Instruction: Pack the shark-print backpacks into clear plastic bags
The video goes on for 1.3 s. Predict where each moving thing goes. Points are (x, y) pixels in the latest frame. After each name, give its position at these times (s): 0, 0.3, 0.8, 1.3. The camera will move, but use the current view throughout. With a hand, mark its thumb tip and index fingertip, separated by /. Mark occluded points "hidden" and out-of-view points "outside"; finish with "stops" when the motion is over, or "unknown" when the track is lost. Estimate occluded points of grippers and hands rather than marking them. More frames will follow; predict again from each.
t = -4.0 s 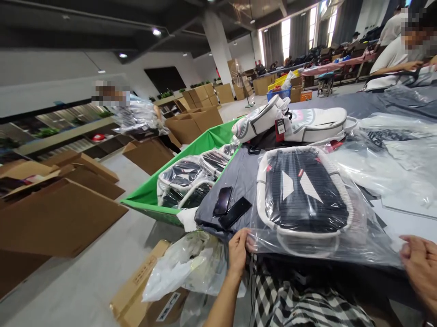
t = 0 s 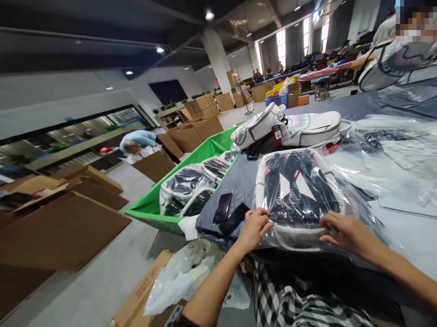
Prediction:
clear plastic bag: (304, 200) (295, 205) (292, 204) (291, 205)
right hand: (320, 235)/(327, 234) outside outside outside

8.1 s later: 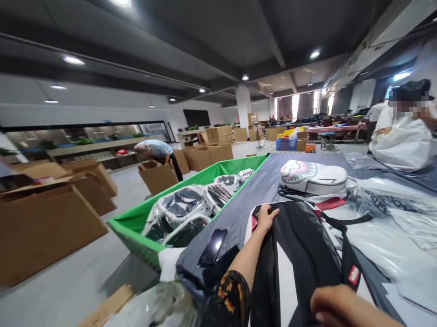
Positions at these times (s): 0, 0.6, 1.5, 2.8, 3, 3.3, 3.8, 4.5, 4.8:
white shark-print backpack with black back: (300, 268) (315, 263) (291, 253) (307, 277) (304, 275) (306, 275) (303, 274) (298, 260) (292, 252)
left hand: (281, 207)/(273, 212) (319, 211)/(332, 208) (308, 299)/(301, 295) (313, 244)/(296, 225) (308, 243)/(295, 222) (309, 246)/(294, 223) (310, 247)/(295, 227) (312, 247)/(299, 227) (302, 242)/(294, 221)
right hand: (318, 317)/(319, 326) (321, 208)/(324, 206) (294, 210)/(292, 204) (301, 221)/(299, 220) (310, 214)/(306, 213) (312, 217)/(309, 218) (310, 219)/(301, 218) (286, 208)/(284, 207) (259, 213)/(262, 210)

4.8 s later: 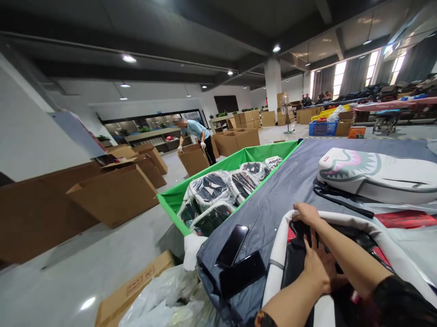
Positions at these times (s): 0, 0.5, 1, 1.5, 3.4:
white shark-print backpack with black back: (335, 282) (354, 325) (343, 307) (347, 319) (347, 292)
left hand: (354, 276)/(341, 240) (323, 238)/(323, 227) outside (326, 309)/(340, 303) outside/(362, 289)
right hand: (288, 216)/(291, 211) (349, 294)/(338, 273) (351, 271)/(340, 256) outside (414, 243)/(409, 246)

